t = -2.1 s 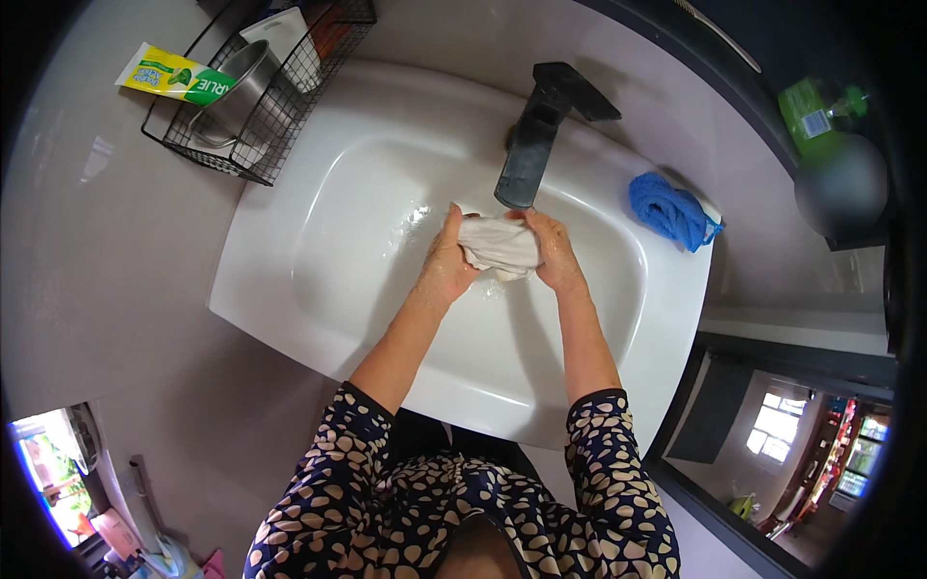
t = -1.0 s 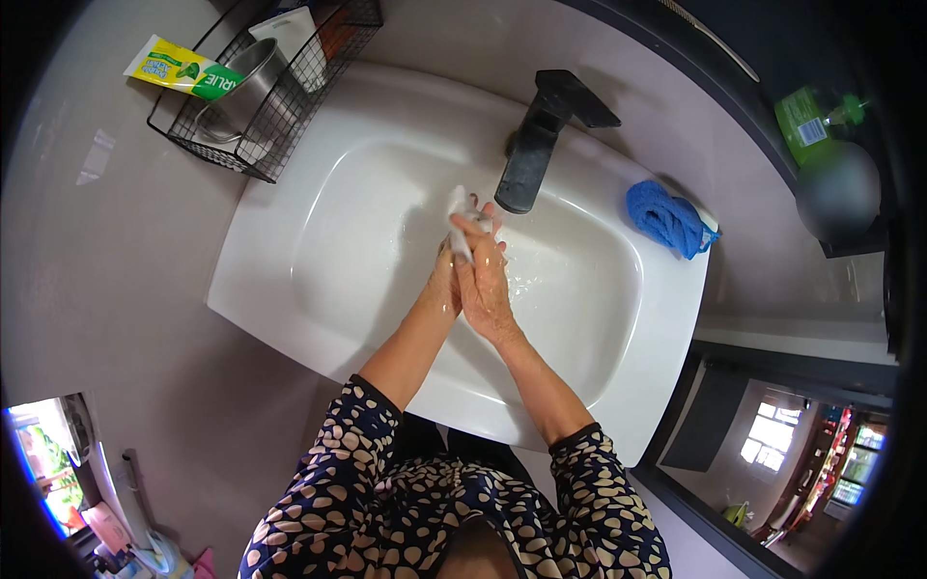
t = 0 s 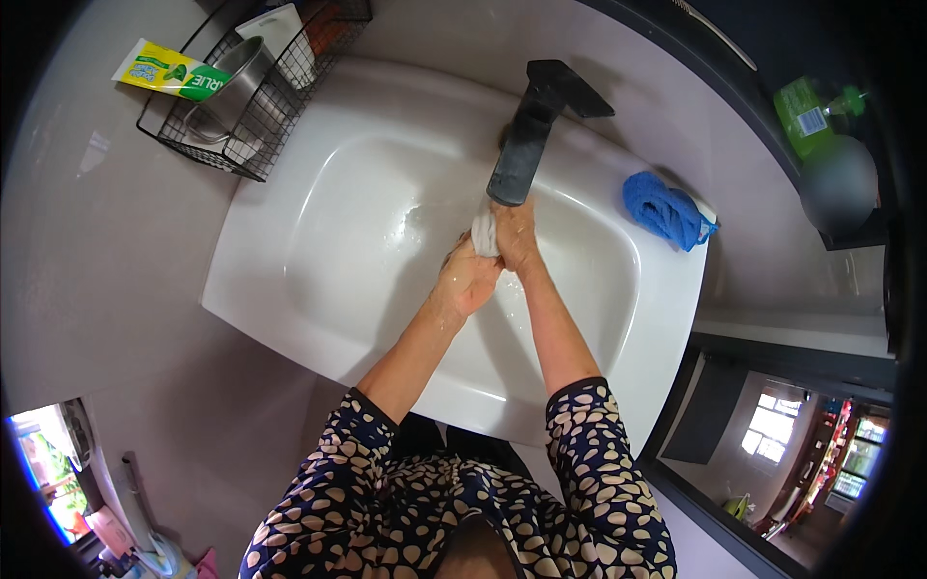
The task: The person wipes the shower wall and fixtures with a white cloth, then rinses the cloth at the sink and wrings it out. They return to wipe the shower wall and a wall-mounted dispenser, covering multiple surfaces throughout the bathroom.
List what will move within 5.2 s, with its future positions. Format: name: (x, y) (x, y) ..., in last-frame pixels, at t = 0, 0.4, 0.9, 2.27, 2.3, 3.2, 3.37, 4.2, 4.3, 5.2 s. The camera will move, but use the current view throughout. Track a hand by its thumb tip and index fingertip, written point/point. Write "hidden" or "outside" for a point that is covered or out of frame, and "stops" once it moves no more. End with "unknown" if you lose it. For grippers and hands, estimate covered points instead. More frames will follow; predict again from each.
white cloth: (485, 232) (470, 233) (503, 235) (488, 241) (488, 236) (481, 238) (469, 230) (475, 264) (484, 246) (470, 250)
left hand: (484, 222)/(499, 212) (457, 210)/(478, 211) (493, 232)/(497, 204) (458, 218)/(472, 224) (455, 216)/(469, 224) (463, 213)/(480, 216) (453, 214)/(472, 212) (470, 231)/(483, 234) (448, 215)/(464, 217) (463, 224)/(486, 234)
right hand: (493, 197)/(490, 199) (479, 237)/(479, 213) (525, 243)/(529, 209) (513, 208)/(511, 210) (533, 199)/(527, 208) (495, 218)/(492, 218) (474, 248)/(475, 235) (484, 225)/(483, 228) (519, 220)/(519, 224) (473, 214)/(472, 217)

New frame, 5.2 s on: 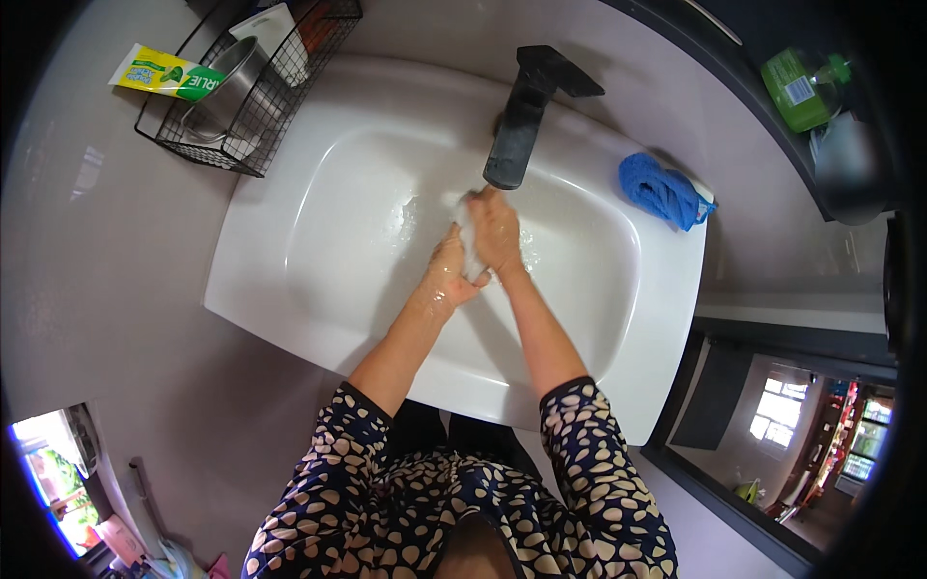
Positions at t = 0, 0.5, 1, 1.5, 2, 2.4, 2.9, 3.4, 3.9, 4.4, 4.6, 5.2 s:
white cloth: (468, 239) (462, 227) (481, 228) (473, 247) (487, 260) (497, 266) (481, 284) (464, 303) (477, 262) (475, 270) (474, 273) (431, 347)
left hand: (459, 213)/(483, 222) (461, 212)/(482, 209) (478, 211)/(481, 209) (466, 216)/(481, 234) (501, 282)/(497, 270) (507, 278)/(499, 286) (495, 288)/(482, 290) (473, 358)/(460, 341) (462, 287)/(452, 280) (460, 286)/(457, 284) (470, 305)/(464, 281) (470, 357)/(472, 354)
right hand: (469, 202)/(468, 205) (466, 224)/(470, 204) (586, 137)/(587, 78) (582, 206)/(606, 167) (490, 245)/(476, 235) (482, 198)/(486, 230) (476, 224)/(476, 246) (474, 320)/(436, 290) (490, 281)/(490, 278) (467, 312)/(470, 312) (489, 279)/(491, 276) (446, 290)/(438, 288)

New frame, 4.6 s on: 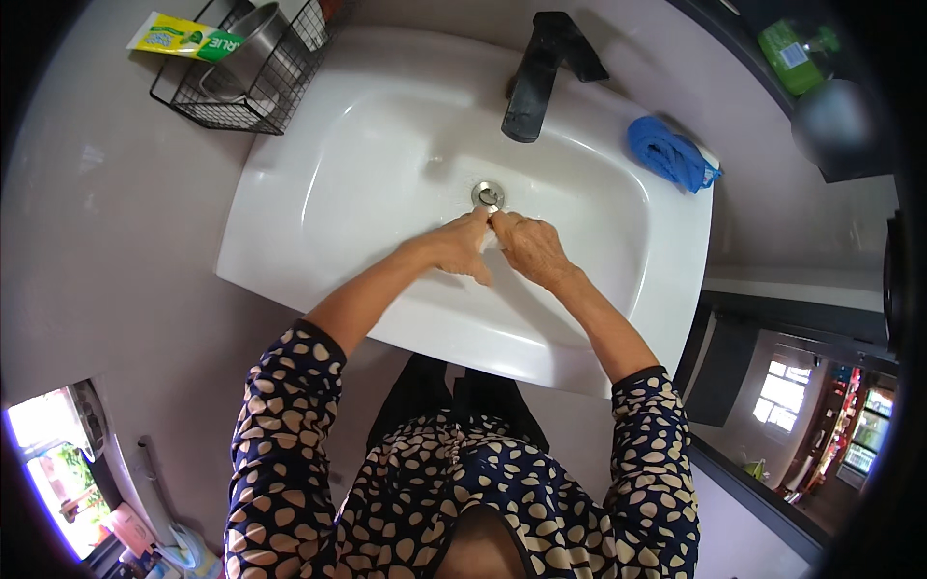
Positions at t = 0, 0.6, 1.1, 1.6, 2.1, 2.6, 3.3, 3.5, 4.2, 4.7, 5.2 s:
white cloth: (491, 232) (455, 296) (457, 273) (459, 254) (461, 238) (417, 241) (451, 236) (431, 267) (262, 181) (280, 262) (569, 343)
left hand: (488, 263)/(481, 240) (494, 305)/(495, 306) (444, 209)/(439, 211) (460, 222)/(454, 214) (461, 280)/(452, 257) (461, 285)/(450, 292) (440, 229)/(440, 213) (422, 279)/(421, 251) (245, 269)/(240, 262) (253, 274)/(231, 260) (480, 333)/(484, 329)
right hand: (506, 239)/(508, 234) (470, 238)/(464, 233) (479, 228)/(469, 233) (455, 252)/(482, 250) (478, 238)/(477, 223) (432, 203)/(416, 198) (436, 253)/(448, 258) (433, 262)/(435, 257) (288, 201)/(271, 188) (294, 305)/(279, 294) (563, 360)/(576, 351)

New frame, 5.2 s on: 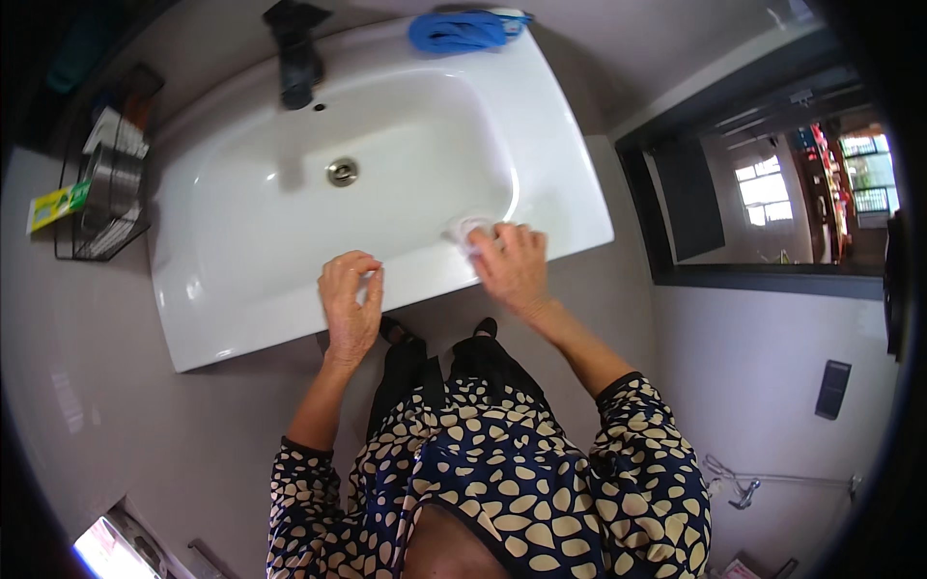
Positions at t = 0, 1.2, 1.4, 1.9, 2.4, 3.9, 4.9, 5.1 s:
white cloth: (469, 234) (732, 346) (775, 395) (827, 363) (850, 337) (886, 322) (856, 439) (868, 412)
left hand: (378, 273)/(375, 266) (677, 279)/(678, 276) (713, 307)/(712, 303) (770, 306)/(768, 303) (848, 303)/(861, 296) (849, 296)/(860, 294) (850, 286)/(860, 284) (850, 286)/(860, 283)
right hand: (478, 253)/(479, 235) (757, 359)/(757, 353) (799, 394)/(798, 385) (837, 381)/(835, 379) (846, 324)/(850, 323) (876, 305)/(886, 311) (859, 415)/(862, 427) (864, 396)/(871, 402)

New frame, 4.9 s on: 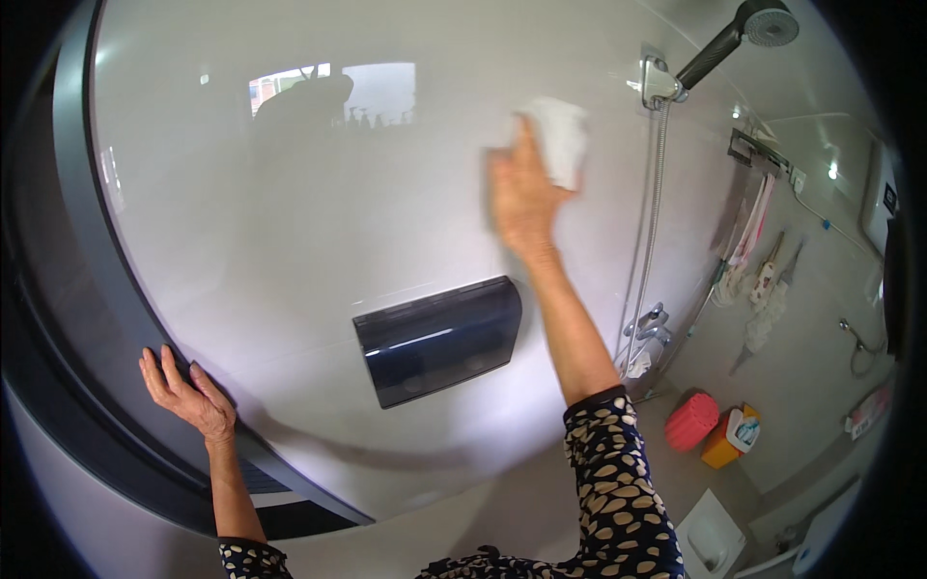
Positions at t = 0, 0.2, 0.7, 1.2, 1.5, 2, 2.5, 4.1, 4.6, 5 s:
white cloth: (559, 140) (476, 125) (642, 213) (415, 208) (252, 305) (387, 413) (407, 286) (605, 327) (609, 287) (600, 344)
left hand: (192, 367)/(166, 349) (191, 369)/(164, 351) (189, 372)/(163, 353) (203, 363)/(180, 339) (251, 368)/(196, 336) (278, 396)/(253, 374) (306, 385)/(299, 373) (513, 441)/(515, 438) (554, 433)/(553, 434) (597, 417)/(595, 417)
right hand: (491, 163)/(523, 126) (435, 169)/(445, 124) (612, 192)/(637, 177) (394, 282)/(389, 237) (267, 364)/(255, 326) (391, 422)/(376, 415) (416, 300)/(422, 304) (586, 329)/(604, 317) (592, 313)/(595, 293) (590, 360)/(588, 351)

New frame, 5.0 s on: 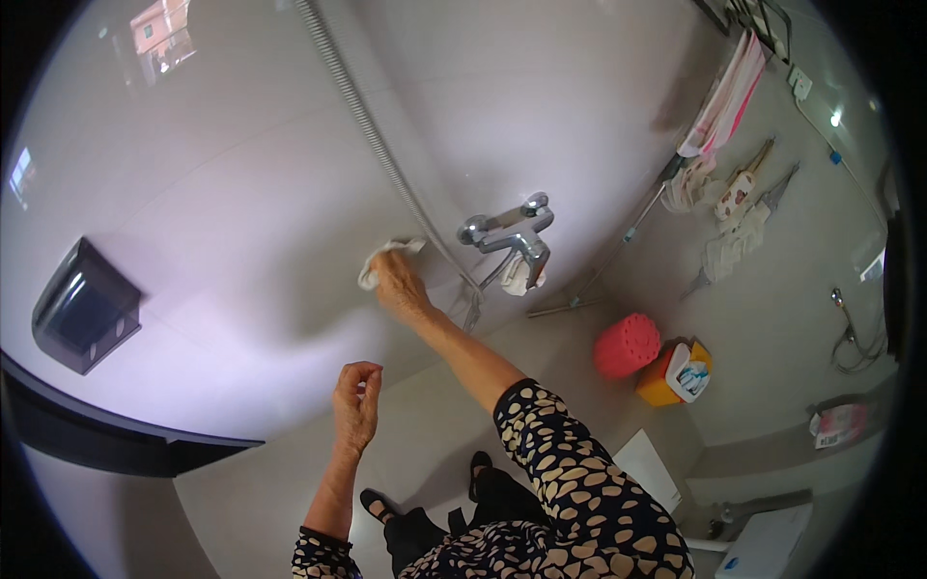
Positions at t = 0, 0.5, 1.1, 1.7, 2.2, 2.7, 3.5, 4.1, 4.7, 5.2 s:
white cloth: (388, 261) (491, 237) (516, 249) (572, 248) (539, 266) (507, 283) hidden hidden hidden hidden
cream rag: (517, 275) (517, 275) (519, 277) (521, 279) (483, 365) (316, 266) (269, 204) (200, 61) (192, 15) (138, 106)
left hand: (374, 373)/(377, 371) (465, 339)/(465, 336) (507, 333)/(502, 323) (515, 295)/(505, 287) (466, 381)/(458, 377) (332, 259)/(322, 263) (282, 192)/(251, 166) (230, 245)/(154, 234) (264, 238)/(160, 225) (246, 252)/(160, 242)
right hand: (384, 281)/(377, 269) (491, 235)/(486, 226) (533, 232)/(526, 219) (568, 236)/(568, 236) (506, 295)/(504, 280) (539, 310)/(531, 304) (418, 289)/(401, 250) (204, 132)/(167, 66) (167, 36)/outside (129, 143)/(96, 133)

